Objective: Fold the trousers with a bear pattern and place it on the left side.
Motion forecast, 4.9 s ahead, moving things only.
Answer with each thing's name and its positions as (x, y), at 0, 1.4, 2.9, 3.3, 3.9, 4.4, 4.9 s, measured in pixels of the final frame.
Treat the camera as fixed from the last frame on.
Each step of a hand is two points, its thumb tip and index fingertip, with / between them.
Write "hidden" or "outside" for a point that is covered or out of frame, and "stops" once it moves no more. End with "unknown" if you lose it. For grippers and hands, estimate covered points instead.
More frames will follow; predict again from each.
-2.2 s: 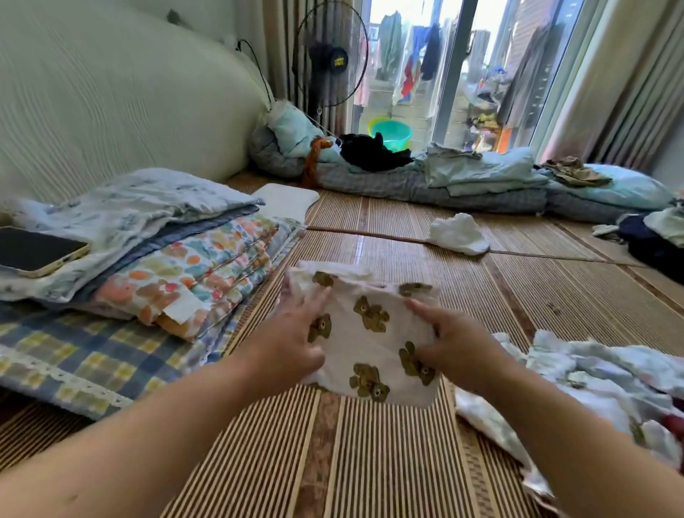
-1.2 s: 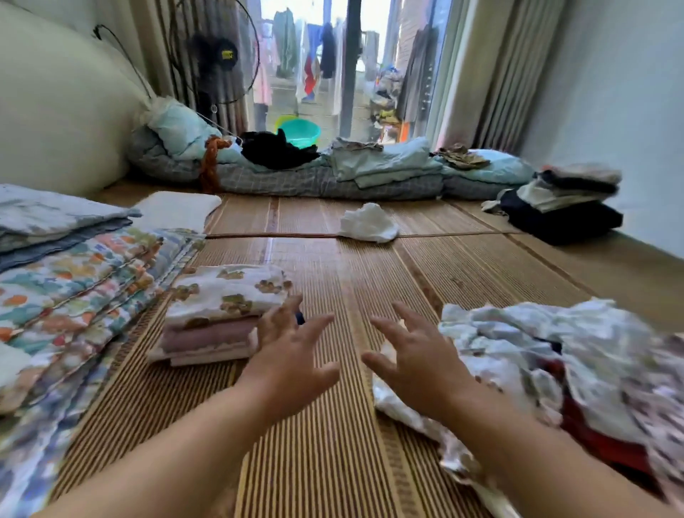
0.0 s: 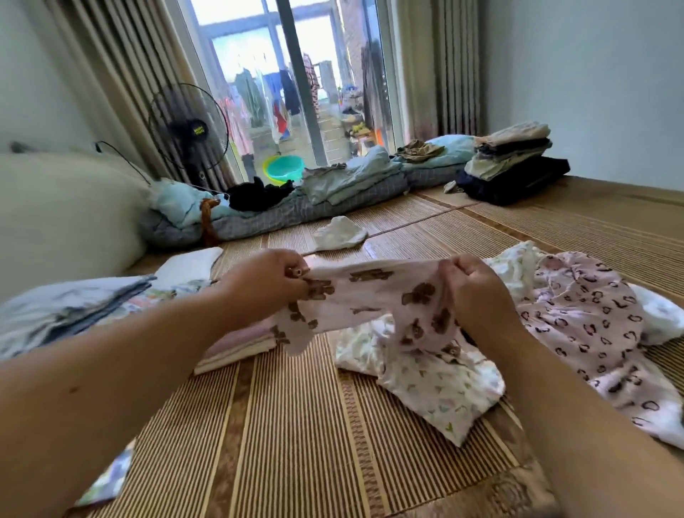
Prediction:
bear-pattern trousers: (374, 294) outside outside (43, 453) (176, 368) (164, 272) outside
left hand: (316, 284)/(311, 287) (191, 292)/(203, 287) (58, 153)/(31, 182) (24, 98)/(48, 161) (159, 199)/(153, 199) (172, 222)/(162, 230) outside
right hand: (443, 259)/(438, 278) (108, 349)/(140, 236) (34, 144)/(84, 176) (9, 180)/(89, 193) (187, 169)/(185, 162) (205, 211)/(200, 209) outside

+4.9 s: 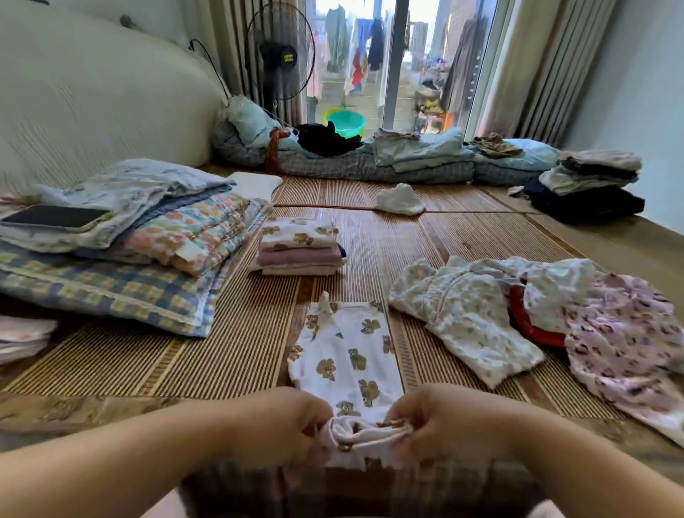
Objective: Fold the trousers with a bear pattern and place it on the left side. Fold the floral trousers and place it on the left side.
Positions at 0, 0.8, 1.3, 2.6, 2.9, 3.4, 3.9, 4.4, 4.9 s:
bear-pattern trousers: (347, 374) (345, 365) (345, 370) (337, 309) (307, 215) (299, 230) (292, 228) stops
floral trousers: (468, 318) (468, 318) (468, 318) (468, 318) (468, 318) (468, 318) (468, 318) (458, 306) (442, 303)
left hand: (332, 452)/(320, 454) (327, 426)/(350, 376) (309, 377)/(306, 389) (310, 312)/(317, 279) (287, 219)/(291, 193) (284, 226)/(277, 218) (396, 286)/(400, 257) (467, 347)/(463, 334) (417, 264)/(424, 265)
right hand: (392, 453)/(387, 453) (368, 431)/(349, 378) (389, 378)/(393, 387) (347, 315)/(351, 278) (322, 210)/(325, 185) (315, 219)/(319, 217) (402, 282)/(411, 256) (475, 362)/(475, 338) (491, 344)/(488, 303)

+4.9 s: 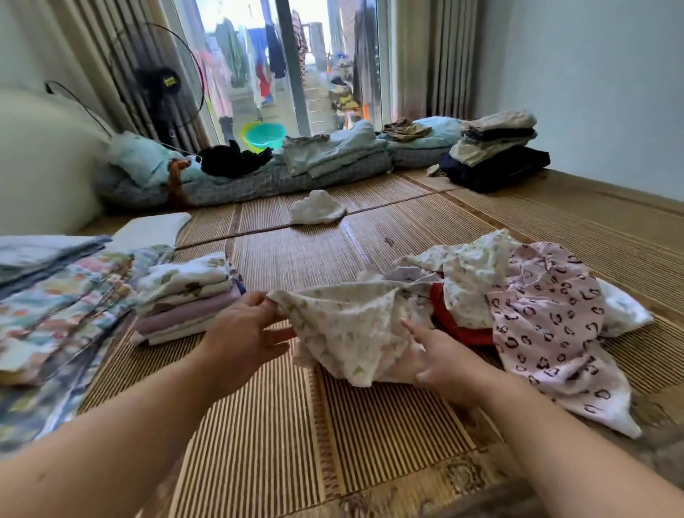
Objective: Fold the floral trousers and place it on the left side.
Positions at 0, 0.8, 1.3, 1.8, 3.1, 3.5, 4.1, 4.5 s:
floral trousers: (353, 329) (249, 427) (243, 425) (223, 448) (148, 126) (44, 60) (167, 204) (187, 189)
left hand: (283, 308)/(296, 304) (211, 391)/(176, 349) (217, 359)/(210, 387) (203, 373)/(196, 375) outside unknown
right hand: (406, 373)/(396, 319) (309, 391)/(304, 390) (207, 308)/(222, 297) (186, 382)/(206, 336) unknown

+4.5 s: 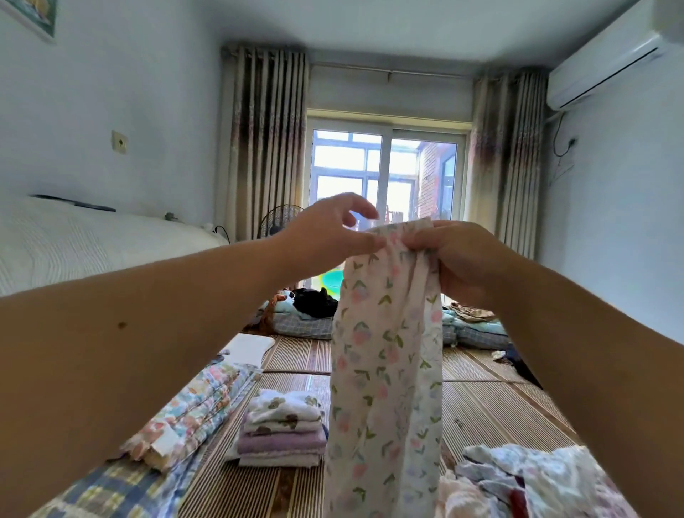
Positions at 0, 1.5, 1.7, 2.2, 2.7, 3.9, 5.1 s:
floral trousers: (387, 374) (334, 354) (326, 372) outside outside outside outside
right hand: (400, 243)/(387, 243) (364, 434)/(361, 426) (394, 449)/(380, 445) outside/(445, 511) outside outside outside

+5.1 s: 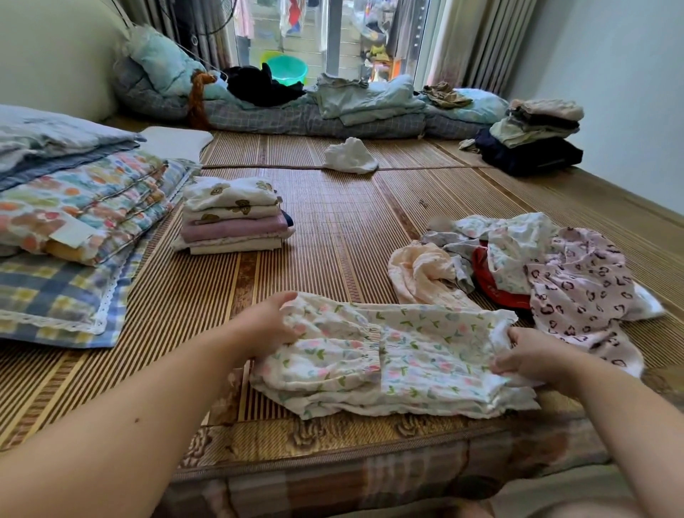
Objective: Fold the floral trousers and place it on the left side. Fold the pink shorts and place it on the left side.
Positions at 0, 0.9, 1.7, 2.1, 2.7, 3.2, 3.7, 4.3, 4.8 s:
floral trousers: (390, 360) (335, 369) (338, 351) (365, 359) (353, 364) (348, 355) (267, 215) (229, 193) (227, 184)
left hand: (305, 333)/(298, 295) (356, 282)/(369, 254) (316, 358)/(310, 300) (346, 400)/(343, 331) (322, 330)/(290, 357) (319, 332)/(280, 278) (235, 221)/(228, 182) (212, 189)/(201, 179) (318, 228)/(315, 185)
right hand: (489, 372)/(492, 347) (388, 364)/(388, 333) (356, 310)/(357, 312) (382, 351)/(384, 299) (366, 336)/(401, 333) (371, 355)/(369, 299) (296, 205)/(294, 165) (258, 186)/(258, 183) (325, 221)/(326, 181)

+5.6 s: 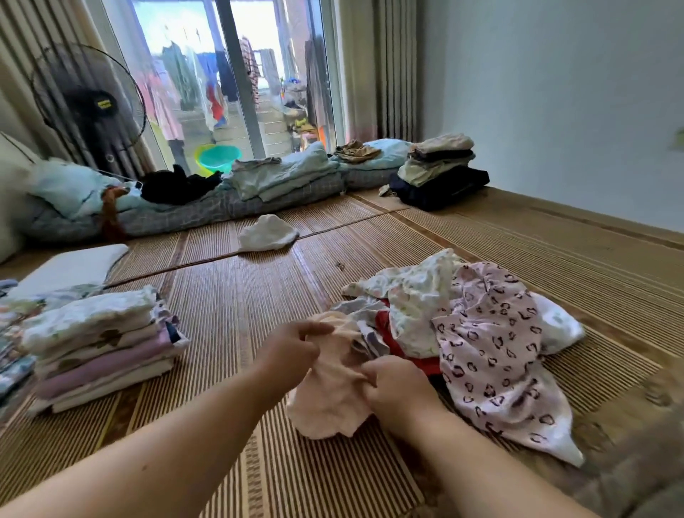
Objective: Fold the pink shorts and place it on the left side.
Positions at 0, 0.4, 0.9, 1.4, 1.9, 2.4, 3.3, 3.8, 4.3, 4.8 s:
pink shorts: (329, 379) (258, 433) outside outside outside outside (60, 458) (131, 488) (151, 508) (202, 466)
left hand: (313, 350)/(338, 331) (268, 352)/(271, 322) outside unknown
right hand: (356, 379)/(359, 392) (274, 283)/(274, 302) (98, 325)/(56, 307) outside outside outside (83, 284)/(75, 283) outside outside/(153, 515) (208, 441)/(244, 393)

